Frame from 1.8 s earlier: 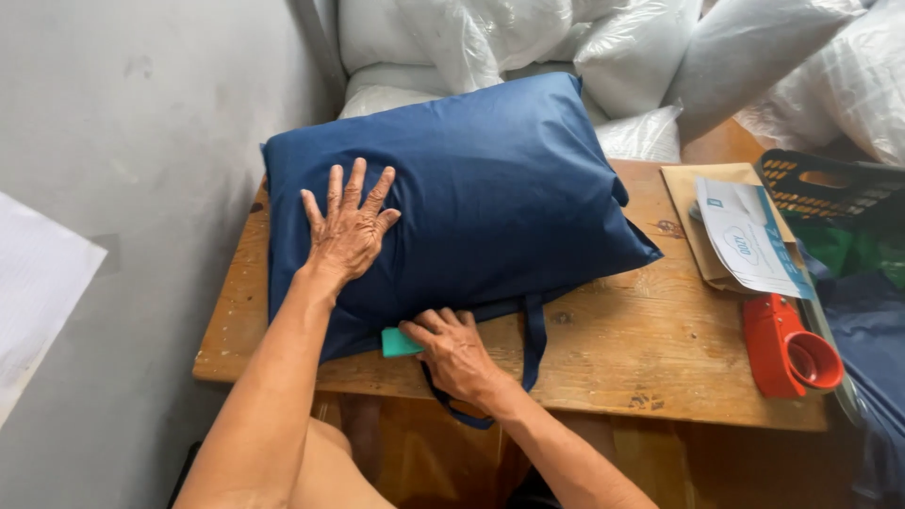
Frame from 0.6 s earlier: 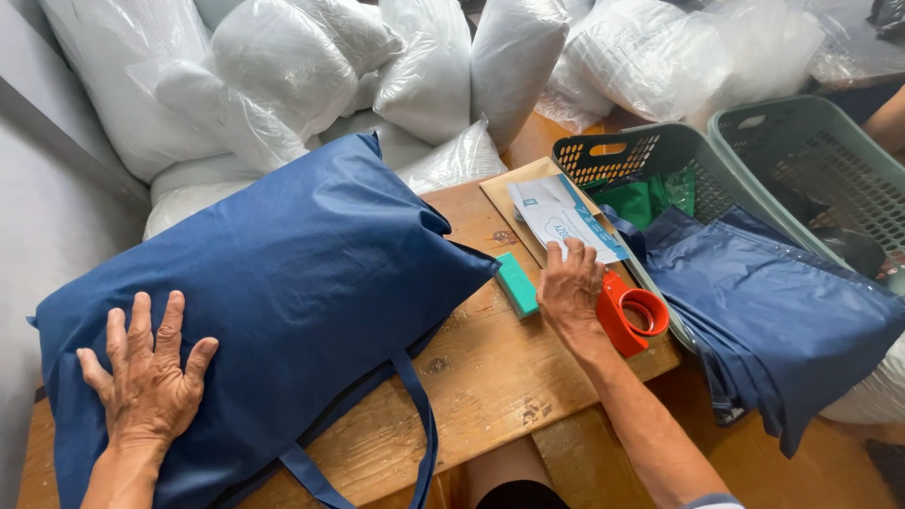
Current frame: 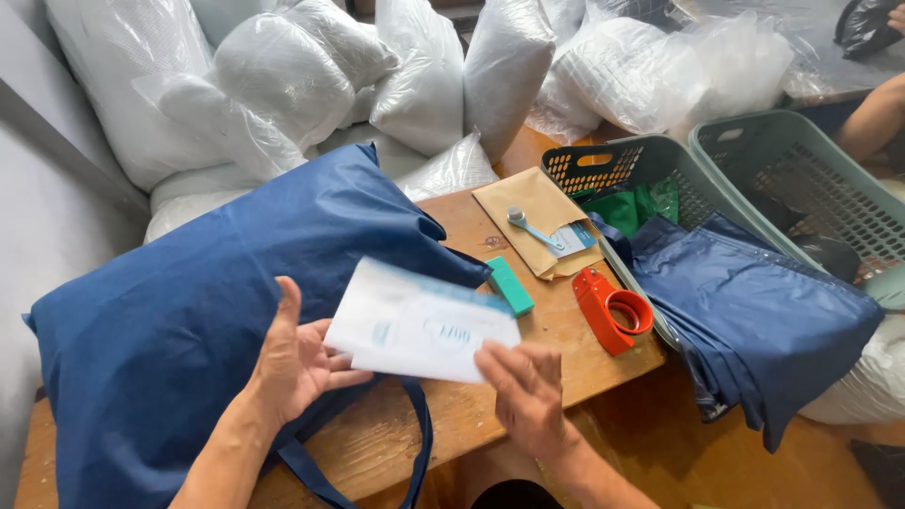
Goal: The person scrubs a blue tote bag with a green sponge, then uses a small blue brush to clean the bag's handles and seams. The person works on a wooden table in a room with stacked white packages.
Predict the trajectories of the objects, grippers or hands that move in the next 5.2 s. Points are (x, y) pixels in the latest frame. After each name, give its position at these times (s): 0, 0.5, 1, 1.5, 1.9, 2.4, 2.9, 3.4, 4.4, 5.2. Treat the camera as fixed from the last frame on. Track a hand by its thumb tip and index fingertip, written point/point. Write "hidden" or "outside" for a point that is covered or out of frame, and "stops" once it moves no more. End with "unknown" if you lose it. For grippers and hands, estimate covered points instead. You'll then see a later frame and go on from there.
stack of white and teal printed cards: (424, 325) (432, 358) (447, 356) (650, 251) (627, 249) (623, 249) (618, 245) (595, 239) hidden (571, 249)
small light blue brush: (532, 229) (532, 229) (532, 229) (532, 229) (532, 229) (532, 229) (532, 229) (532, 229) (526, 225) (460, 318)
left hand: (279, 281)/(371, 319) (386, 347)/(400, 338) (422, 353)/(416, 351) (545, 287)/(539, 257) (558, 274)/(554, 233) (542, 261)/(553, 243) (546, 256)/(556, 248) (549, 249)/(555, 240) (552, 256)/(545, 253) (318, 395)/(288, 404)
right hand: (489, 368)/(483, 351) (497, 384)/(532, 325) (474, 382)/(469, 356) (650, 270)/(669, 270) (633, 267)/(644, 260) (652, 258)/(658, 247) (651, 250)/(664, 231) (608, 238)/(653, 205) (542, 227)/(540, 231) (473, 337)/(472, 341)

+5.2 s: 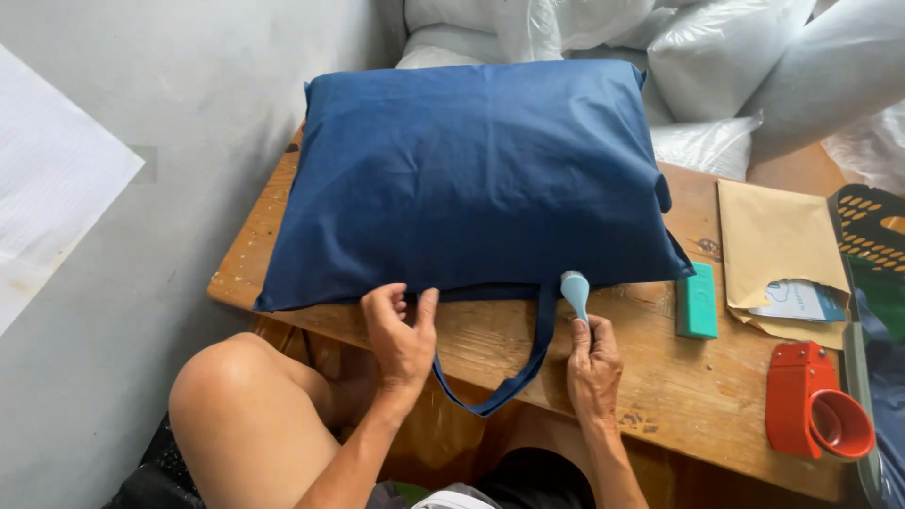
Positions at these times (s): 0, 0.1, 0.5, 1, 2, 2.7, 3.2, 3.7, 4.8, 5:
stuffed blue tote bag: (474, 184) (453, 192) (422, 212) (428, 212) (415, 224) (428, 218) (435, 211) stops
small light blue brush: (578, 300) (566, 298) (499, 310) (503, 336) (464, 338) (550, 269) (564, 299) (585, 313) (359, 413) (411, 364)
left hand: (432, 293)/(404, 287) (377, 288)/(353, 302) (339, 272)/(313, 294) (385, 311)/(363, 303) (380, 340)/(369, 350) (462, 360)/(444, 353) (378, 332)/(364, 331) (368, 326)/(352, 328) (353, 364)/(347, 378) (352, 362)/(350, 376)
right hand: (581, 323)/(576, 327) (567, 315)/(562, 340) (493, 330)/(500, 338) (485, 352)/(500, 369) (447, 360)/(480, 336) (528, 269)/(558, 253) (545, 296)/(548, 304) (591, 323)/(589, 304) (373, 426)/(356, 400) (415, 375)/(426, 337)

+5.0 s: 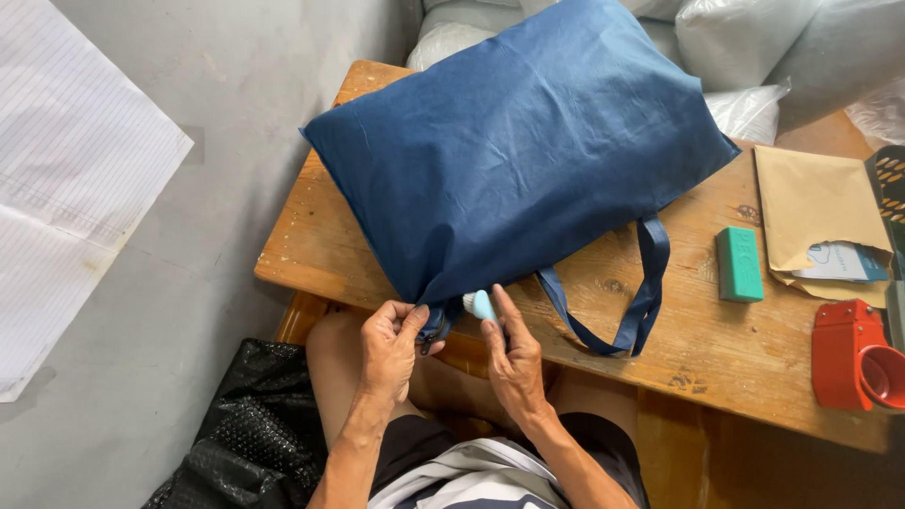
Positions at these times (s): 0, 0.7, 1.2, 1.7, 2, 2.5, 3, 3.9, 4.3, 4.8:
stuffed blue tote bag: (516, 153) (510, 154) (515, 149) (512, 150) (513, 148) (517, 152) (521, 147) (527, 153) (520, 155) (534, 149)
small light blue brush: (485, 311) (451, 332) (446, 302) (443, 342) (447, 332) (461, 309) (485, 295) (559, 283) (585, 302) (578, 289)
left hand: (425, 306)/(423, 319) (428, 316)/(426, 322) (419, 330)/(437, 324) (425, 323)/(433, 320) (428, 328)/(435, 322) (429, 327)/(419, 324) (423, 328)/(435, 305) (452, 308)/(429, 292) (545, 273)/(556, 261) (527, 192)/(542, 184)
right hand: (487, 323)/(498, 287) (462, 345)/(453, 341) (441, 311)/(452, 327) (465, 355)/(448, 328) (459, 342)/(447, 318) (469, 320)/(465, 297) (491, 309)/(490, 282) (561, 299)/(573, 274) (587, 326)/(597, 302) (579, 313)/(589, 290)

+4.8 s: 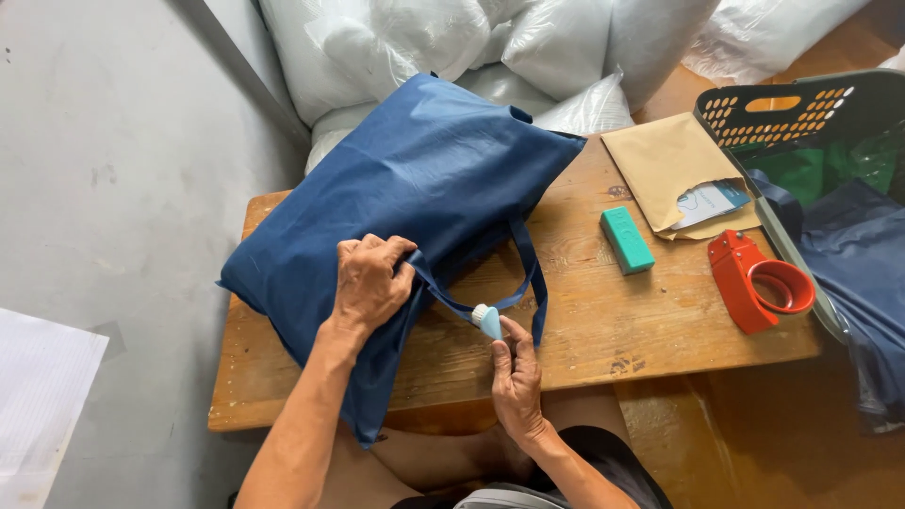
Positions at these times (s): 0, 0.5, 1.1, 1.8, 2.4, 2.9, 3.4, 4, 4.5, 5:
small light blue brush: (491, 324) (434, 280) (375, 340) (442, 271) (434, 270) (447, 282) (453, 272) (447, 276) (466, 257) (528, 204)
left hand: (406, 263)/(416, 251) (389, 229)/(401, 247) (394, 228)/(405, 245) (388, 234)/(398, 249) (393, 231)/(403, 247) (397, 236)/(406, 252) (396, 238)/(406, 252) (395, 240)/(404, 251) (397, 243)/(408, 254) (401, 247)/(407, 247)
right hand: (498, 345)/(502, 320) (445, 292)/(441, 274) (380, 349)/(368, 328) (444, 281)/(447, 264) (435, 283)/(446, 278) (451, 293)/(459, 297) (458, 276)/(468, 283) (449, 284)/(460, 285) (464, 259)/(477, 261) (530, 216)/(528, 221)

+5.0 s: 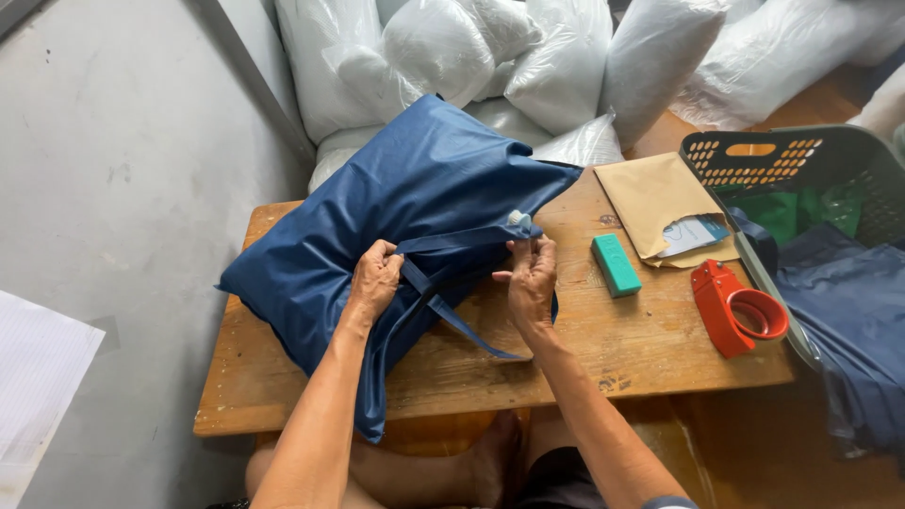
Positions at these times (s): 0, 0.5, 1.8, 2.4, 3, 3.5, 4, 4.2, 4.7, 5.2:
stuffed blue tote bag: (393, 240) (389, 244) (397, 227) (396, 230) (388, 225) stops
small light blue brush: (522, 223) (488, 193) (492, 250) (482, 266) (468, 189) (440, 176) (456, 247) (469, 228) (421, 267) (469, 219)
left hand: (399, 259)/(405, 260) (431, 246)/(415, 260) (441, 201)/(403, 184) (434, 207)/(428, 210) (428, 204)/(433, 187) (435, 188)/(429, 200) (427, 184)/(426, 197) (425, 183)/(425, 196) stops
right hand: (524, 234)/(522, 240) (490, 199)/(502, 206) (463, 254)/(476, 264) (453, 264)/(464, 265) (468, 203)/(465, 195) (435, 202)/(439, 192) (464, 261)/(458, 238) (472, 239)/(472, 215) (430, 281)/(421, 260) (476, 230)/(473, 212)

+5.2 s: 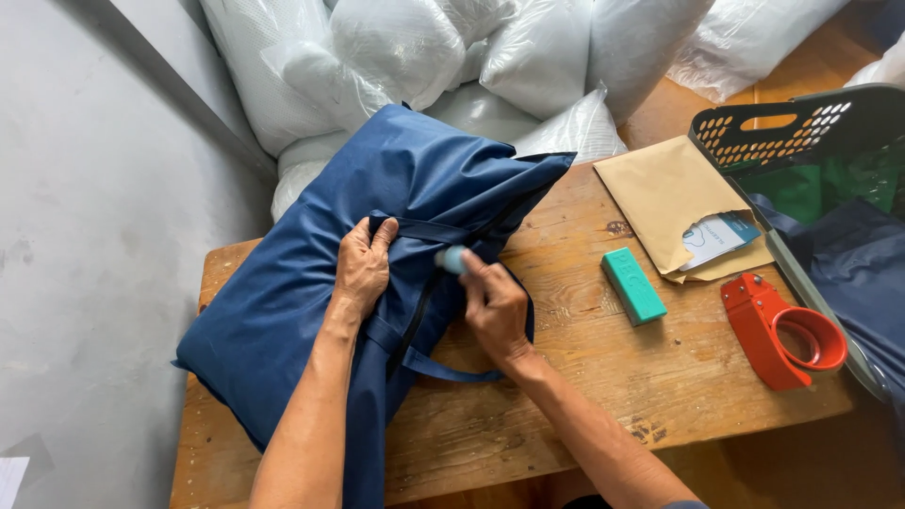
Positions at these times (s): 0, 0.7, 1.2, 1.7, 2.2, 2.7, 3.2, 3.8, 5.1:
stuffed blue tote bag: (362, 280) (363, 281) (361, 282) (364, 282) (363, 282) (365, 280) (363, 281) (375, 318) (314, 353)
small light blue brush: (457, 262) (503, 252) (500, 244) (463, 278) (473, 261) (405, 353) (419, 358) (560, 270) (455, 318)
left hand: (393, 215)/(399, 232) (390, 212)/(398, 235) (388, 213)/(398, 236) (389, 214)/(397, 237) (392, 215)/(400, 236) (393, 215)/(397, 237) (394, 217)/(399, 237) (355, 299)/(366, 318) (452, 252)/(442, 272)
right hand: (467, 274)/(462, 253) (503, 261)/(508, 254) (506, 251)/(503, 237) (465, 284)/(458, 269) (477, 271)/(478, 256) (410, 360)/(403, 342) (432, 360)/(423, 345) (524, 245)/(545, 246) (461, 330)/(457, 301)

